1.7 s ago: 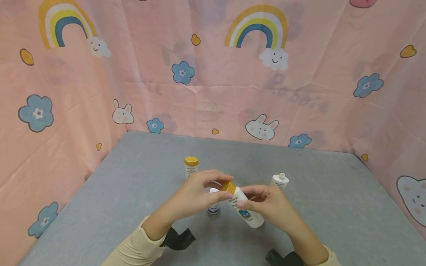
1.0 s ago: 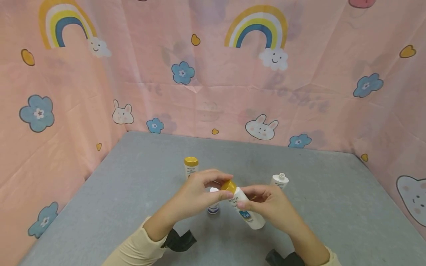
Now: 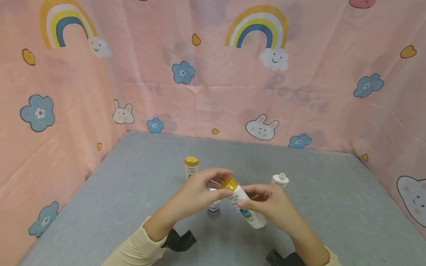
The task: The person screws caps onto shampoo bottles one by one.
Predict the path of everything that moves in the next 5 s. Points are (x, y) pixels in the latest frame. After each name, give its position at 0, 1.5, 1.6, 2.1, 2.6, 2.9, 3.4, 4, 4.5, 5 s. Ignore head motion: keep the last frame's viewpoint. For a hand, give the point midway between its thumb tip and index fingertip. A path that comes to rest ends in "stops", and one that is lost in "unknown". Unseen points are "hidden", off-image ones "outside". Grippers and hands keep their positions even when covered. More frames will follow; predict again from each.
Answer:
white shampoo bottle: (247, 207) (246, 207) (245, 207) (245, 207) (244, 207) (244, 209) (244, 210) (239, 179) (231, 176) (229, 179)
yellow bottle cap: (230, 184) (231, 183) (231, 183) (232, 184) (232, 184) (232, 184) (234, 185) (235, 160) (232, 161) (231, 165)
left hand: (239, 183) (238, 183) (238, 184) (238, 182) (239, 182) (239, 183) (240, 183) (240, 163) (237, 162) (235, 163)
right hand: (243, 196) (243, 195) (243, 195) (244, 194) (243, 194) (243, 195) (245, 195) (243, 168) (238, 167) (239, 168)

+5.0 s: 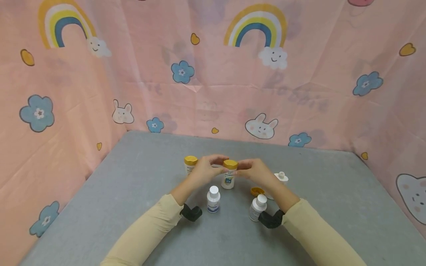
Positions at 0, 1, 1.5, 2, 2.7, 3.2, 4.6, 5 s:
white shampoo bottle: (280, 181) (280, 181) (280, 181) (277, 186) (272, 175) (249, 181) (237, 197) (237, 200)
yellow bottle cap: (257, 191) (257, 191) (257, 191) (259, 192) (245, 169) (222, 167) (223, 179) (224, 184)
left hand: (235, 162) (266, 181) (264, 187) (264, 190) (252, 165) (231, 166) (230, 178) (231, 183)
right hand: (239, 167) (284, 167) (280, 180) (279, 181) (275, 168) (254, 175) (238, 192) (237, 195)

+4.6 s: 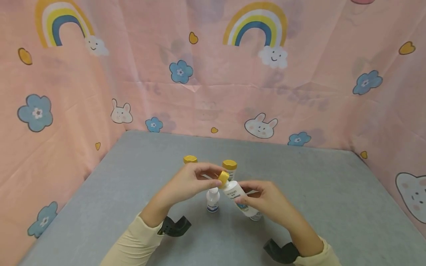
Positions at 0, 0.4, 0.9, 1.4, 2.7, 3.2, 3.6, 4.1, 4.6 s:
yellow bottle cap: (223, 179) (225, 184) (226, 186) (227, 186) stops

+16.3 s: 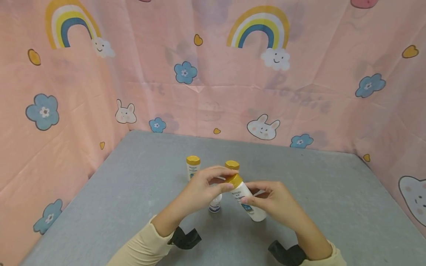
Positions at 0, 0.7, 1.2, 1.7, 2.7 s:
white shampoo bottle: (248, 202) (248, 202) (248, 201) (248, 204) (256, 187)
yellow bottle cap: (234, 180) (235, 180) (235, 180) (235, 182) (253, 163)
left hand: (242, 179) (241, 178) (241, 179) (242, 181) (255, 166)
right hand: (245, 192) (246, 192) (246, 191) (247, 194) (261, 175)

